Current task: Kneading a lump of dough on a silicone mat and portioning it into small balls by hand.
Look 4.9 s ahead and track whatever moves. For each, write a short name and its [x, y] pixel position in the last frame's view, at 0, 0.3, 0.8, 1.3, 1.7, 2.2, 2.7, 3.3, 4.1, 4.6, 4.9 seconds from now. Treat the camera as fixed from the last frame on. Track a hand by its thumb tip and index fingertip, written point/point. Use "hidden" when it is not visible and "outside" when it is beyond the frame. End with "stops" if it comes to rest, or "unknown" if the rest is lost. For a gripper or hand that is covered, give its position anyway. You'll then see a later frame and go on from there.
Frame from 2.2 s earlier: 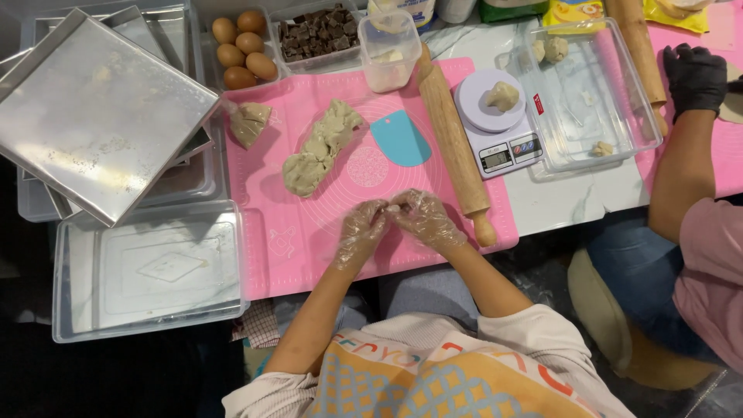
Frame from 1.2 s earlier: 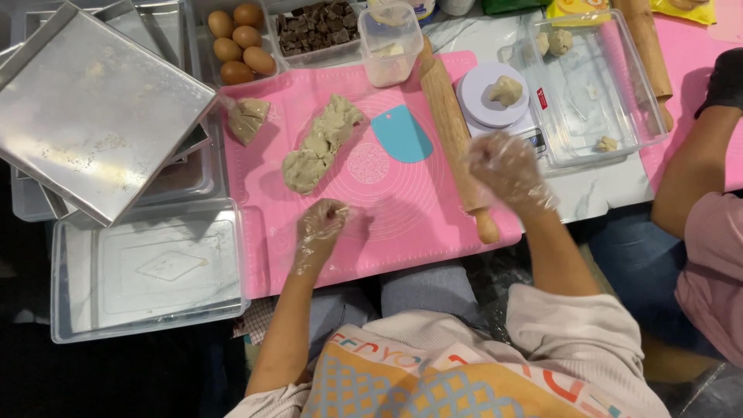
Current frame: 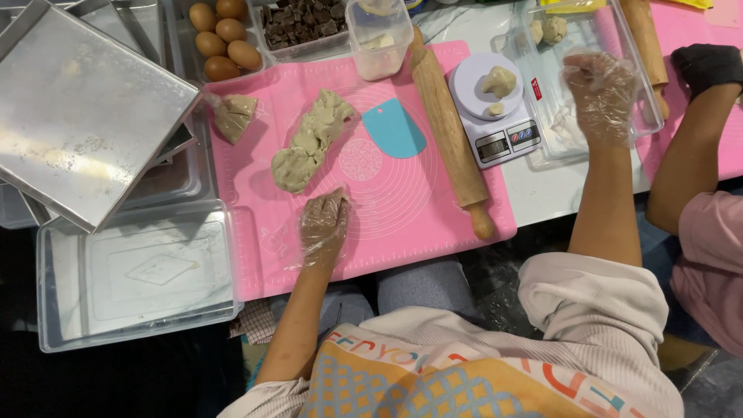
small dough ball: [499, 81] [499, 81] [499, 81] [499, 81] [492, 78] [494, 68] [397, 156] [378, 181] [371, 187] [383, 190] [376, 198]
left hand: [342, 200]/[341, 187] [342, 202]/[341, 188] [341, 202]/[342, 189] [342, 202]/[342, 189] [341, 199]/[338, 184] [357, 204]/[339, 176] [378, 183]/[360, 155] [384, 190]/[376, 168] [368, 206]/[369, 188] [309, 195]/[371, 184] [346, 193]/[370, 177]
right hand: [579, 67]/[571, 65] [671, 129]/[702, 143] [627, 100]/[664, 117] [491, 122]/[500, 58] [486, 104]/[486, 67] [484, 86]/[489, 63] [392, 163]/[390, 141] [378, 187]/[377, 166] [369, 203]/[377, 155] [370, 192]/[381, 161] [372, 195]/[377, 179]

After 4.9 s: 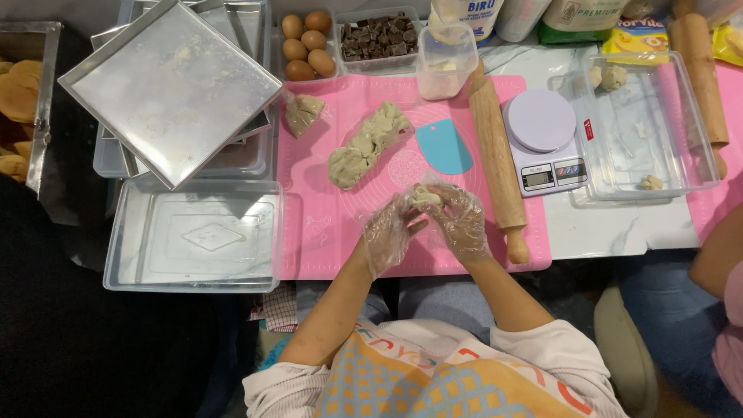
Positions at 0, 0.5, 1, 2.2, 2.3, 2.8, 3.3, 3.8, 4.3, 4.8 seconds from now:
small dough ball: [425, 200] [421, 205] [415, 203] [227, 216] stops
left hand: [395, 193]/[419, 184] [413, 207]/[411, 194] [387, 199]/[401, 200] [282, 195]/[282, 168] [310, 187]/[313, 163] [384, 182]/[330, 161] [373, 178]/[340, 149] [288, 186]/[355, 133] [283, 209]/[347, 146] [377, 152]/[353, 126]
right hand: [423, 196]/[429, 183] [420, 195]/[415, 199] [403, 222]/[407, 190] [378, 234]/[381, 213] [363, 253]/[368, 221] [363, 239]/[373, 220] [359, 249]/[360, 245] [378, 251]/[375, 232] [377, 262]/[368, 258] [434, 154]/[452, 135]

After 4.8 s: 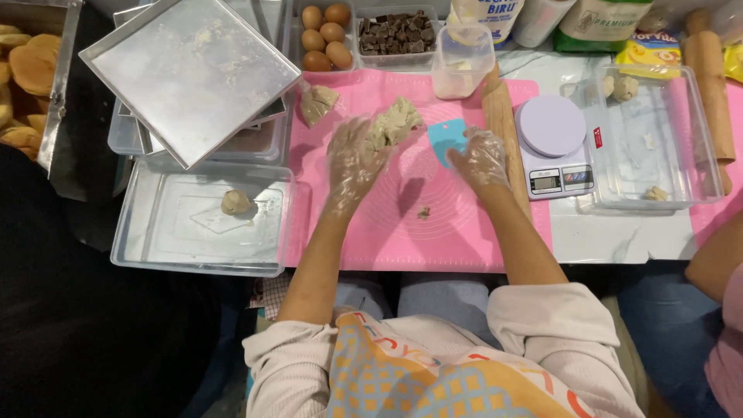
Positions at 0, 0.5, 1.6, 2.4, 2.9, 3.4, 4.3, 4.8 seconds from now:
blue plastic dough scraper: [450, 143] [446, 142] [422, 117] [420, 121] [439, 133] [460, 145] [459, 177] [459, 177]
large long dough lump: [381, 131] [386, 130] [391, 138] [392, 137] [394, 137] [397, 135] [392, 137] [390, 137]
left hand: [391, 149]/[369, 122] [413, 154]/[393, 121] [409, 158]/[395, 127] [404, 157]/[398, 127] [411, 154]/[397, 125] [413, 154]/[395, 127] stops
right hand: [446, 156]/[465, 138] [436, 149]/[457, 129] [412, 105]/[412, 102] [405, 115]/[411, 96] [405, 114]/[413, 97] [449, 124]/[472, 111] [414, 158]/[425, 134] [411, 158]/[434, 131]

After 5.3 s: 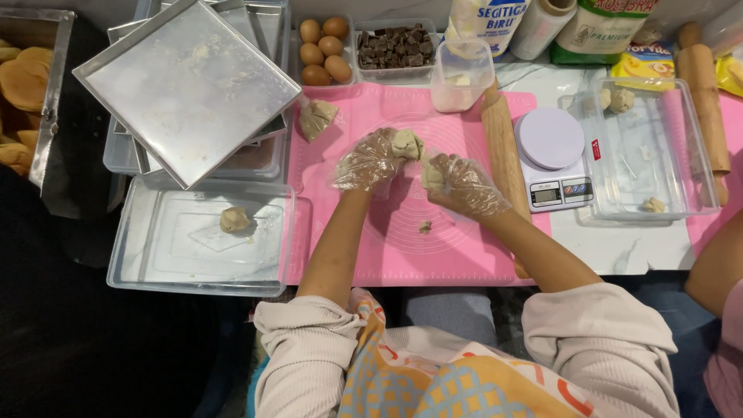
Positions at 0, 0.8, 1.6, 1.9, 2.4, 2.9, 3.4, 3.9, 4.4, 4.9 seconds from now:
rough dough portion: [433, 174] [444, 144] [462, 168] [463, 173] [483, 212] [586, 128] [580, 126] [593, 132] stops
small dough strip: hidden hidden hidden hidden [450, 209] hidden hidden hidden [405, 178] [405, 178]
left hand: [408, 162]/[394, 145] [432, 162]/[430, 128] [438, 188]/[446, 163] [442, 188]/[440, 176] [446, 206]/[447, 208] [390, 171]/[392, 162] [408, 190]/[403, 166] [414, 200]/[405, 186] [471, 236]/[471, 229] [463, 254]/[462, 249]
right hand: [425, 199]/[432, 169] [439, 159]/[448, 127] [468, 191]/[462, 169] [446, 187]/[445, 161] [472, 219]/[468, 213] [565, 138]/[571, 120] [562, 126]/[576, 98] [629, 113]/[609, 92] [483, 191]/[482, 160] [460, 212]/[467, 180]

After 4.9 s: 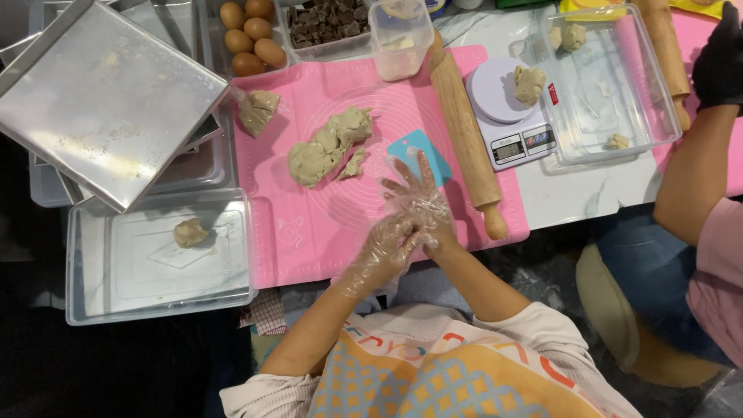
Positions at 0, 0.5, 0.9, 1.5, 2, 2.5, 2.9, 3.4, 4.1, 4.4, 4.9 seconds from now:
blue plastic dough scraper: [418, 158] [418, 158] [418, 158] [418, 158] [418, 158] [404, 162] [401, 156] [373, 166] [414, 141] stops
rough dough portion: [529, 84] [529, 84] [535, 76] [508, 78] [509, 85] stops
small dough strip: [353, 165] [353, 165] [353, 165] [353, 165] [353, 165] [359, 159] [379, 177] [370, 179] [358, 183] [360, 185] [364, 186]
small dough scrap: hidden hidden hidden hidden hidden hidden hidden hidden [384, 153] [402, 139] [388, 199]
left hand: [424, 232]/[423, 226] [421, 243]/[413, 236] [365, 217]/[364, 216] [364, 220]/[364, 216] [361, 194]/[352, 186] [365, 174]/[353, 169] [380, 186]/[379, 179] [378, 186]/[374, 183] [361, 189]/[361, 182] [367, 187]/[364, 182] [362, 187]/[357, 179]
right hand: [417, 188]/[421, 153] [428, 180]/[421, 176] [517, 95]/[540, 74] [499, 86]/[516, 61] [399, 170]/[399, 158] [397, 174]/[418, 136] [397, 152]/[411, 128] [375, 172]/[379, 149] [390, 168]/[392, 155] [410, 138]/[404, 136] [518, 78]/[516, 89]

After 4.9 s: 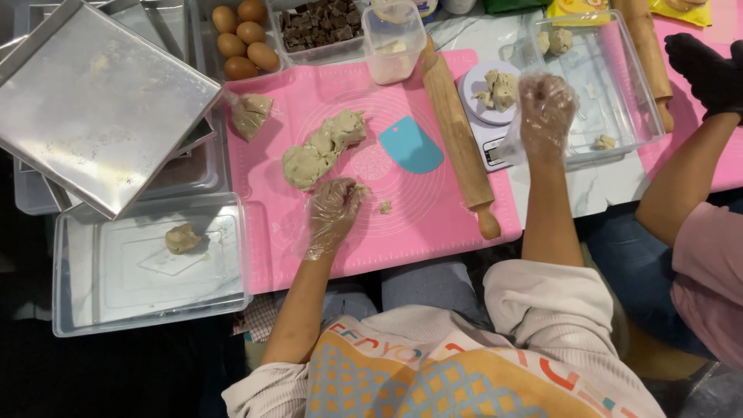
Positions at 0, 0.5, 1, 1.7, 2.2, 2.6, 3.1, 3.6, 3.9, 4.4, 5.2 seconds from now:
blue plastic dough scraper: [411, 145] [411, 145] [411, 145] [411, 145] [411, 145] [397, 154] [388, 162] [459, 111] [573, 72] [542, 106] [425, 138]
rough dough portion: [502, 89] [502, 89] [502, 89] [502, 89] [502, 89] [502, 89] [502, 89] [502, 89] [502, 89] [504, 82] [388, 157]
left hand: [358, 192]/[353, 183] [356, 188]/[354, 184] [352, 188]/[351, 181] [352, 189]/[351, 182] [361, 195]/[358, 181] [359, 195]/[349, 179] [360, 196]/[352, 181] [360, 192]/[351, 176] [430, 137]/[423, 110] [497, 94]/[497, 75] [399, 160]/[393, 151]
right hand: [510, 83]/[508, 94] [385, 202]/[392, 201] [461, 139]/[464, 140] [485, 97]/[482, 102] [401, 162]/[406, 146] [391, 166]/[408, 119] [376, 175]/[401, 136] [451, 100]/[466, 87] [575, 53]/[594, 51] [549, 91]/[556, 96] [419, 123]/[426, 118]

